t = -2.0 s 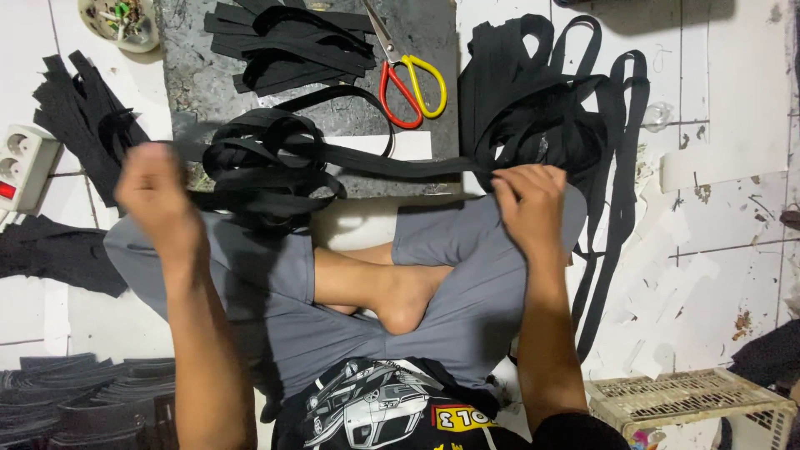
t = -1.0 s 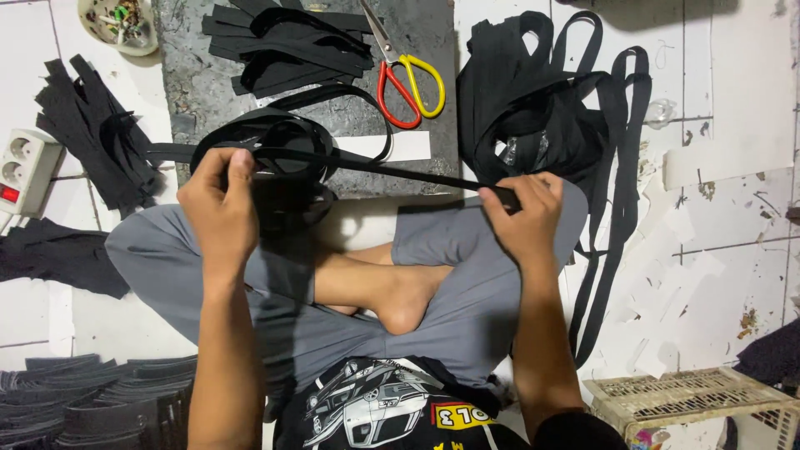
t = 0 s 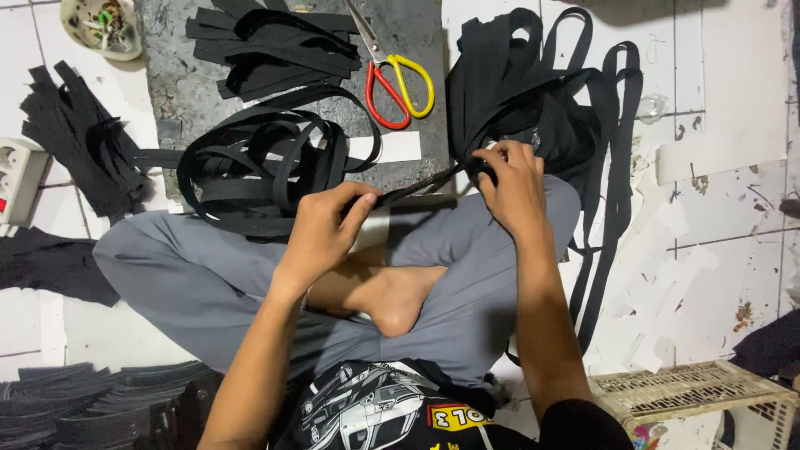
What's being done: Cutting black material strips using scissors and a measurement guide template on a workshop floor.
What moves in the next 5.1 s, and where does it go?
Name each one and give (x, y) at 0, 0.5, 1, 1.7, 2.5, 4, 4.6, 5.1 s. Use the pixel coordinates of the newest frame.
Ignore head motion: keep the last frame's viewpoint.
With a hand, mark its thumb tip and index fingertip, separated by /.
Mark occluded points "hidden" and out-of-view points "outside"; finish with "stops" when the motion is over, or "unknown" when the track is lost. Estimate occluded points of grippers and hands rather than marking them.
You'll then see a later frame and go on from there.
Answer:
long black fabric strip: (419, 186) (396, 188) (402, 187) (390, 208) (451, 190) (361, 185) (442, 171) (360, 186)
left hand: (373, 198)/(374, 191) (312, 158)/(299, 129) (372, 205)/(368, 188) (393, 221)/(384, 207) (341, 216)/(341, 206) (365, 204)/(364, 199) (328, 190)/(319, 186) (356, 201)/(351, 190)
right hand: (480, 178)/(476, 156) (461, 179)/(464, 173) (384, 211)/(383, 208) (396, 208)/(405, 211) (570, 149)/(574, 156) (374, 200)/(367, 183) (560, 132)/(571, 143) (365, 198)/(373, 202)

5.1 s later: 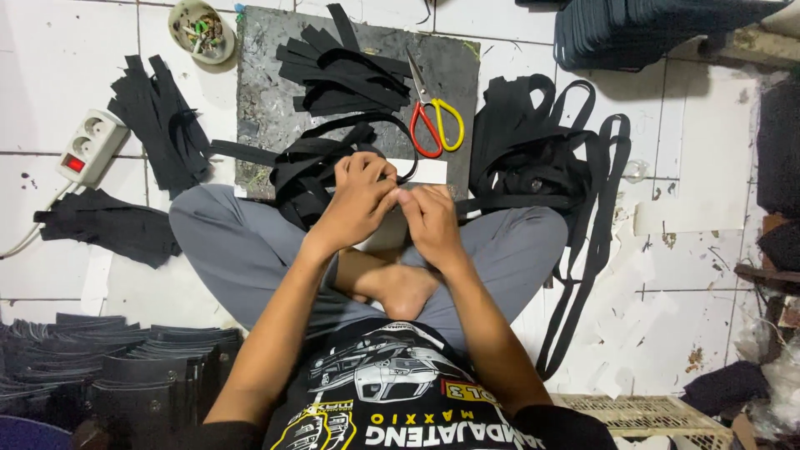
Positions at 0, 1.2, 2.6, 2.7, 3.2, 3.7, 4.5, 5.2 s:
long black fabric strip: (402, 188) (437, 187) (433, 199) (439, 207) (448, 194) (445, 203) (449, 184) (420, 220)
left hand: (399, 198)/(395, 189) (372, 185)/(368, 181) (375, 179)/(378, 165) (417, 201)/(422, 179) (377, 185)/(365, 199) (375, 180)/(379, 172) (322, 164)/(313, 178) (423, 212)/(415, 212)
right hand: (405, 198)/(409, 204) (517, 174)/(528, 184) (479, 193)/(488, 209) (457, 195)/(466, 208) (525, 182)/(535, 195) (512, 195)/(509, 205) (587, 178)/(591, 194) (427, 217)/(430, 226)

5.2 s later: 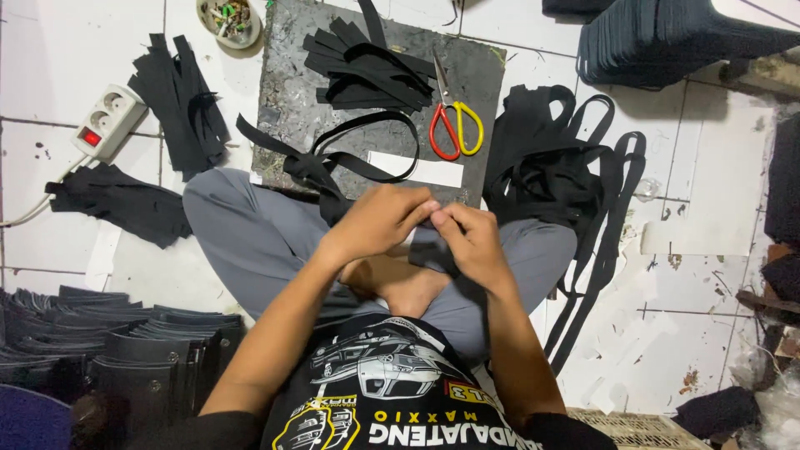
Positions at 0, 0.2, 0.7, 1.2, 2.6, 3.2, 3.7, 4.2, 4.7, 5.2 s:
long black fabric strip: (430, 219) (443, 235) (439, 203) (468, 181) (421, 217) (435, 208) (437, 214) (477, 197) (510, 202) (438, 209)
left hand: (435, 211)/(426, 211) (423, 234)/(402, 227) (366, 190)/(358, 194) (354, 175)/(347, 172) (401, 198)/(391, 201) (391, 201)/(385, 209) (426, 202)/(421, 207) (356, 171)/(344, 176) (359, 180)/(350, 181) (399, 197)/(392, 197)
right hand: (437, 216)/(439, 225) (460, 237)/(470, 251) (529, 199)/(527, 218) (564, 206)/(557, 215) (445, 209)/(439, 187) (482, 214)/(482, 229) (455, 209)/(455, 229) (604, 205)/(599, 206) (686, 218)/(687, 225) (479, 194)/(478, 184)

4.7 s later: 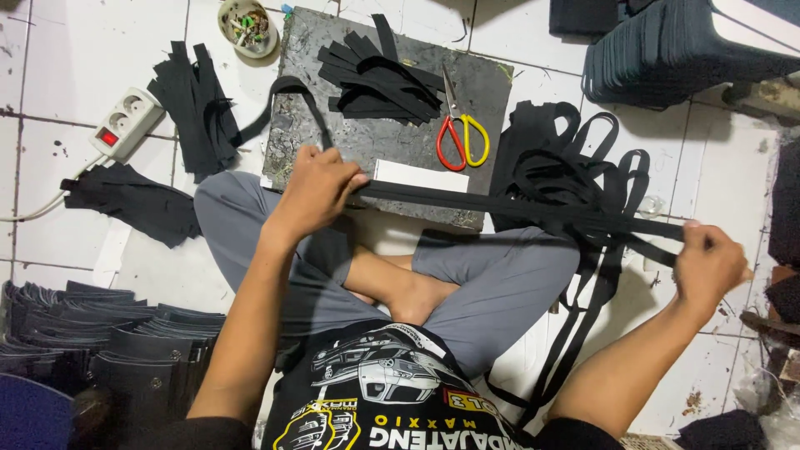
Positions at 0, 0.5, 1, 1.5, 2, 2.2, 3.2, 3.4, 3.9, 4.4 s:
long black fabric strip: (512, 207) (442, 212) (437, 200) (488, 191) (474, 198) (416, 200) (426, 180) (435, 183) (445, 183) (447, 182)
left hand: (365, 181)/(357, 182) (405, 199)/(397, 199) (381, 189)/(373, 191) (373, 179)/(364, 180) (419, 199)/(414, 196) (394, 188)/(384, 186) (406, 178)/(402, 155) (423, 221)/(419, 180) (434, 222)/(430, 180) (430, 225)/(431, 182)
right hand: (686, 229)/(687, 237) (483, 199)/(482, 189) (492, 196)/(498, 211) (632, 188)/(634, 201) (423, 194)/(412, 201) (443, 195)/(450, 203) (426, 219)/(446, 184) (437, 219)/(454, 184) (442, 219)/(456, 187) (450, 211)/(462, 183)

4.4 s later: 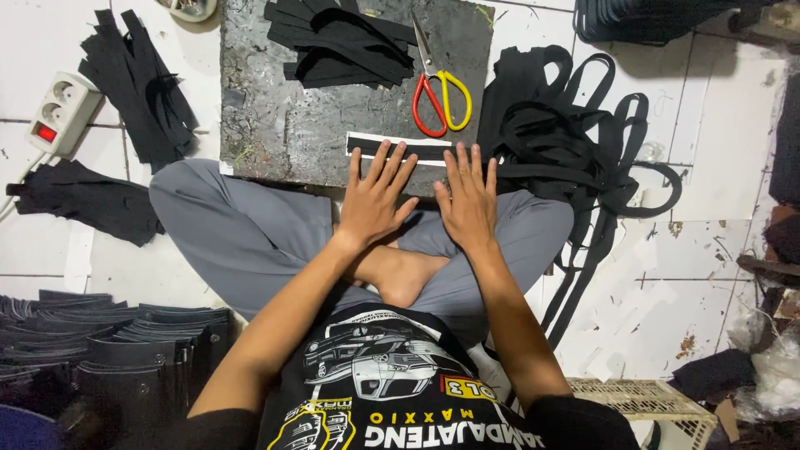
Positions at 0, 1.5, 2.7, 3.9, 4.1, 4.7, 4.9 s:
long black fabric strip: (431, 153) (436, 154) (421, 149) (468, 154) stops
scissors with red and yellow handles: (434, 79) (434, 79) (436, 74) (453, 211) (452, 210) (450, 210) (437, 215)
left hand: (416, 201)/(414, 154) (414, 197)/(407, 148) (434, 207)/(434, 150) (430, 205)/(438, 150) (431, 203)/(438, 149) (430, 200)/(433, 144) (416, 169)/(413, 123)
right hand: (438, 184)/(448, 153) (442, 183)/(456, 155) (429, 107)/(442, 75) (435, 203)/(434, 215) (434, 204)/(434, 212) (431, 205)/(432, 215) (419, 215)/(423, 217)

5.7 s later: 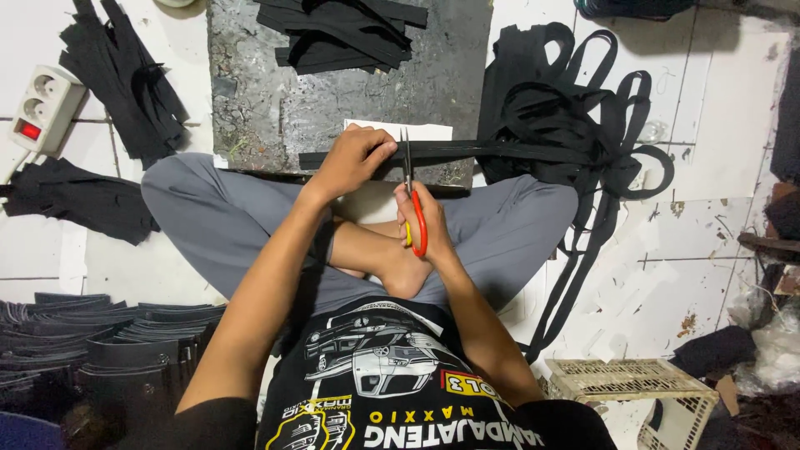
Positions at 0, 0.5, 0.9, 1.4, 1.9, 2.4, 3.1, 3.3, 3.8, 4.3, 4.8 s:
long black fabric strip: (440, 150) (442, 154) (472, 144) (472, 144) (472, 144) (483, 143) (464, 141) stops
scissors with red and yellow handles: (411, 194) (412, 193) (410, 196) (412, 206) (428, 203) (452, 206) (452, 203) (454, 206) (449, 201) stops
short black fabric strip: hidden hidden (327, 159) (359, 77) (336, 59) (331, 66) stops
left hand: (393, 146)/(387, 150) (397, 151)/(391, 152) (396, 150)/(391, 151) (362, 76)/(350, 77) (389, 48)/(385, 17) (425, 176)/(423, 129) (392, 172)/(387, 127) (391, 172)/(386, 127) (389, 167)/(372, 120) (428, 183)/(423, 137) (430, 184)/(423, 136)
right hand: (400, 192)/(397, 196) (400, 191)/(398, 196) (400, 192)/(402, 198) (400, 207)/(403, 210) (413, 204)/(416, 207) (444, 203)/(437, 212) (440, 199)/(437, 211) (444, 205)/(440, 219) (435, 197)/(434, 204) stops

